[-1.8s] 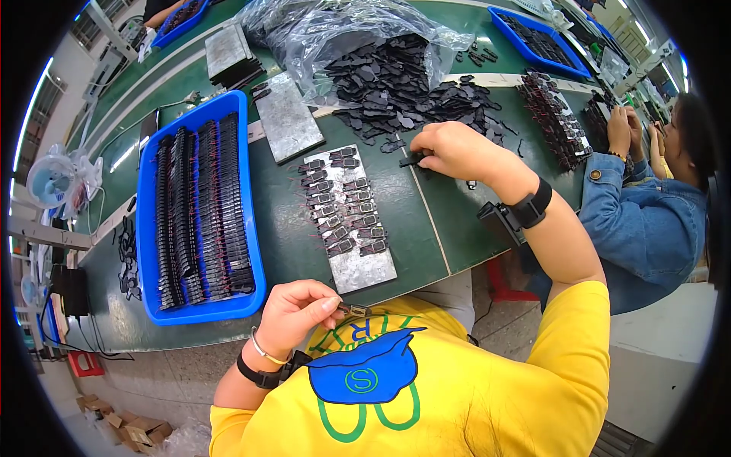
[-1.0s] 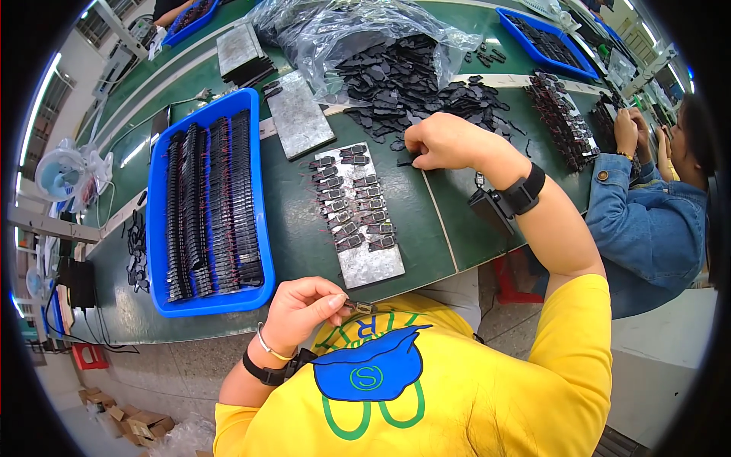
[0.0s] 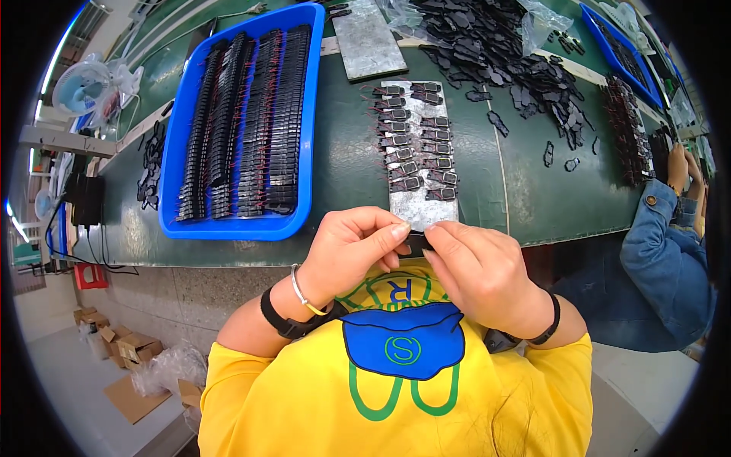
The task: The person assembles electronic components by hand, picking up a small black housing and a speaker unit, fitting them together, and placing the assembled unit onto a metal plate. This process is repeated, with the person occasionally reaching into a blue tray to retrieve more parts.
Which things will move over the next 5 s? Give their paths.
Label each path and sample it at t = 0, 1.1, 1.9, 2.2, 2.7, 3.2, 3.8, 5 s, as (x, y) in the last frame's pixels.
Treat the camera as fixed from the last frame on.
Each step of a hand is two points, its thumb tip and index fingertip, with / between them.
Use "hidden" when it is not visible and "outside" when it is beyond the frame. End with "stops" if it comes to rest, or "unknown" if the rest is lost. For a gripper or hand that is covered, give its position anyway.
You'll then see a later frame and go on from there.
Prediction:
black plastic housing cover: (418, 238) (410, 242) (410, 245) (409, 245) (403, 247) (403, 241) (406, 245) (407, 249)
left hand: (399, 227)/(405, 232) (388, 240)/(401, 241) (386, 248)/(398, 244) (388, 252)/(399, 246) (397, 264)/(398, 247) (385, 254)/(386, 241) (389, 253)/(391, 240) (385, 253)/(390, 227)
right hand: (437, 254)/(436, 232) (431, 256)/(428, 237) (433, 260)/(432, 242) (432, 257)/(429, 242) (432, 257)/(426, 240) (426, 254)/(422, 228) (424, 252)/(417, 237) (409, 258)/(412, 245)

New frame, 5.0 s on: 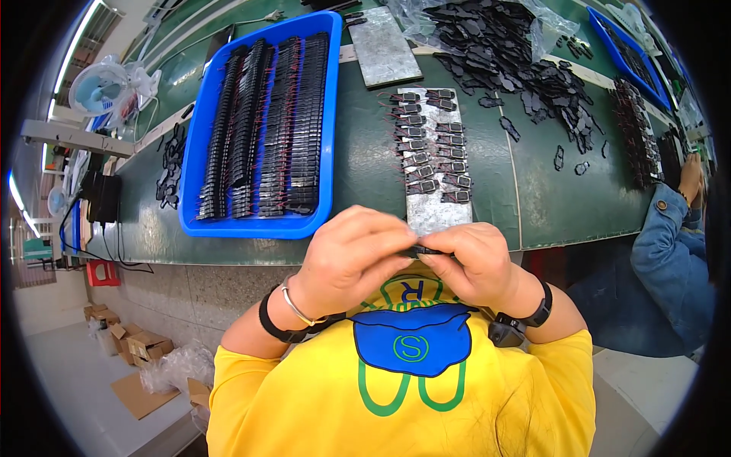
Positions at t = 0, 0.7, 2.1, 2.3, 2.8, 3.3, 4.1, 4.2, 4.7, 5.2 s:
small wired speaker unit: (423, 251) (403, 277) (212, 202) hidden hidden hidden hidden hidden hidden hidden
black plastic housing cover: (423, 249) (403, 276) (212, 202) hidden hidden hidden hidden hidden hidden hidden
small wired speaker unit: (456, 197) (456, 197) (456, 197) (457, 198) (448, 235) (447, 246) (441, 244) stops
left hand: (401, 253)/(407, 228) (383, 282)/(387, 271) (220, 202)/(217, 195) (276, 238)/(271, 233) (420, 236)/(427, 223) (430, 240)/(435, 232) (431, 258)/(443, 253) (431, 258)/(443, 253) (425, 256)/(429, 231) (426, 237)/(428, 223)
right hand: (425, 258)/(427, 246) (402, 291)/(421, 276) (481, 211)/(484, 201) (470, 209)/(473, 195) (460, 242)/(466, 226) (447, 255)/(451, 233) stops

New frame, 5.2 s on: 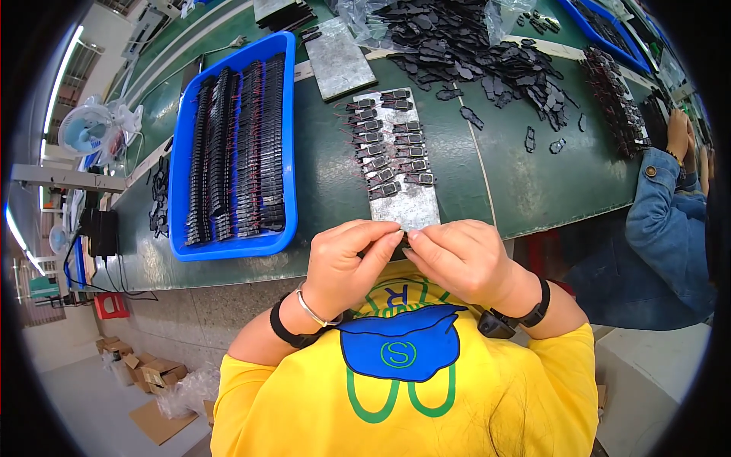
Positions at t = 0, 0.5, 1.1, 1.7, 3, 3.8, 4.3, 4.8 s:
black plastic housing cover: (472, 118) (472, 118) (472, 118) (480, 123) (506, 165) (404, 238) (401, 237) (396, 239)
left hand: (394, 239)/(395, 225) (387, 235)/(393, 236) (383, 226)/(391, 226) (369, 226)/(375, 227) (366, 223)/(372, 222) (385, 227)/(394, 226) (379, 228)/(390, 228) (388, 249)/(386, 232)
right hand: (420, 250)/(417, 238) (420, 254)/(418, 243) (477, 113)/(478, 94) (486, 118)/(486, 106) (511, 175)/(507, 159) (421, 248)/(419, 230) (421, 246)/(418, 230) (415, 248)/(412, 230)

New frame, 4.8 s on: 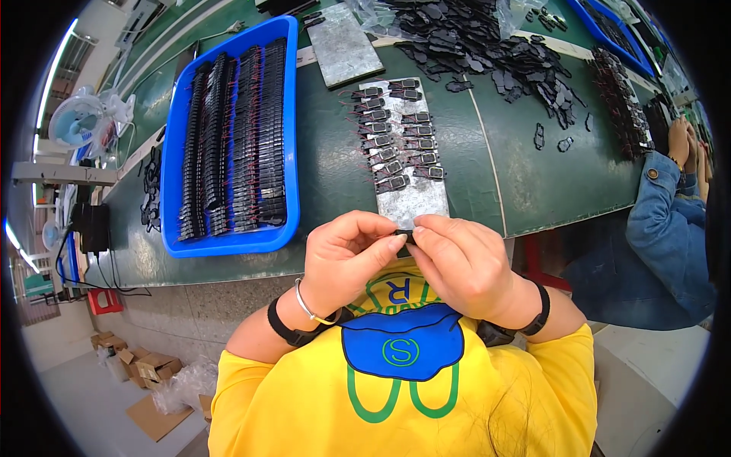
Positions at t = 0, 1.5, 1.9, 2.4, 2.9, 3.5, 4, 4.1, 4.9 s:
small wired speaker unit: (404, 239) (402, 246) (406, 237) (402, 235) (399, 232) (399, 229) (400, 243) (398, 247) (392, 261)
black plastic housing cover: (404, 235) (402, 243) (406, 234) (403, 233) (399, 230) (399, 226) (400, 240) (398, 245) (392, 258)
left hand: (396, 246)/(394, 228) (388, 252)/(386, 238) (393, 246)/(393, 216) (395, 244)/(399, 219) (394, 239)/(397, 219) (380, 221)/(395, 217) (389, 251)/(393, 218) (391, 257)/(394, 226) (392, 269)/(391, 254)
right hand: (423, 244)/(423, 227) (416, 254)/(422, 239) (423, 241)/(424, 231) (425, 239)/(422, 231) (423, 240)/(419, 231) (423, 240)/(418, 231) (415, 250)/(420, 241) (414, 253)/(418, 243) (406, 267)/(407, 250)

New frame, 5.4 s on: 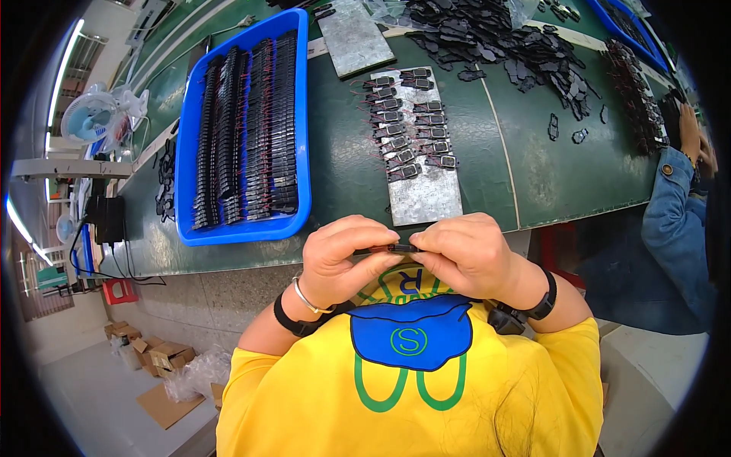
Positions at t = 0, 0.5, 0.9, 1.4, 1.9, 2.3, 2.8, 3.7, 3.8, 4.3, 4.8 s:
small wired speaker unit: (400, 249) (407, 251) (408, 249) (399, 244) (404, 250) (410, 251) (260, 211) hidden hidden hidden hidden
black plastic housing cover: (400, 247) (407, 250) (408, 248) (399, 243) (404, 248) (410, 249) (260, 211) hidden hidden hidden hidden
small wired speaker unit: (441, 161) (441, 161) (441, 161) (441, 161) (441, 161) (441, 161) (441, 161) (443, 163) (445, 164) (438, 214) (431, 218)
left hand: (396, 255)/(392, 241) (397, 257)/(393, 246) (394, 258)/(390, 247) (398, 252)/(399, 238) (390, 257)/(386, 245) (392, 257)/(395, 243) (252, 215)/(247, 210) (244, 227)/(235, 224) (297, 255)/(289, 250) (414, 212)/(421, 204) (417, 214)/(416, 205)
right hand: (419, 255)/(422, 243) (416, 258)/(416, 244) (416, 256)/(418, 246) (413, 254)/(414, 238) (413, 263)/(419, 241) (414, 262)/(419, 249) (421, 259)/(428, 248) (457, 174)/(462, 159) (460, 169)/(464, 155) (448, 222)/(457, 201) (437, 233)/(437, 210)

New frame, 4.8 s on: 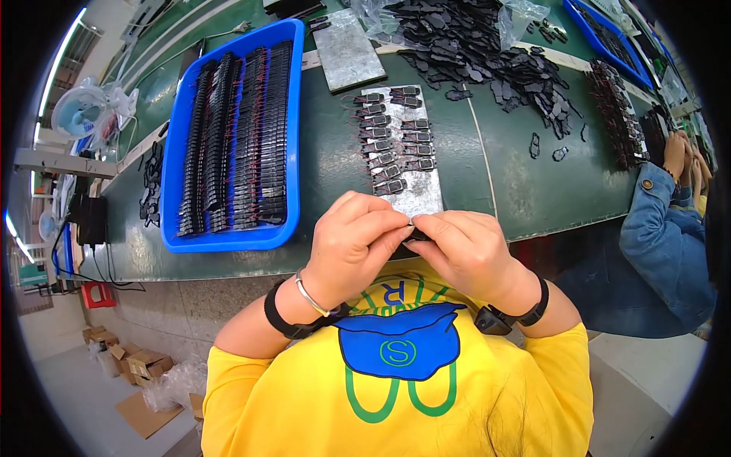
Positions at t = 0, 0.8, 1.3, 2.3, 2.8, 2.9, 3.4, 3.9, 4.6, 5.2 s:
small wired speaker unit: (416, 232) (412, 240) (410, 243) (481, 143) (327, 42) (329, 38) (325, 33) stops
small wired speaker unit: (419, 165) (419, 165) (419, 165) (419, 165) (419, 165) (419, 165) (419, 165) (419, 165) (416, 217) (416, 239)
left hand: (402, 228)/(401, 219) (393, 241)/(394, 231) (397, 235)/(402, 228) (371, 251)/(369, 247) (386, 254)/(381, 248) (387, 254)/(382, 248) (387, 254)/(384, 249) (384, 255)/(380, 251) (389, 236)/(391, 226) (396, 241)/(401, 226)
right hand: (420, 246)/(421, 224) (419, 254)/(423, 236) (420, 250)/(421, 239) (474, 154)/(474, 130) (336, 46)/(334, 36) (334, 42)/(334, 33) (346, 27)/(346, 18) (444, 186)/(441, 164) (437, 224)/(438, 206) (424, 249)/(422, 227)

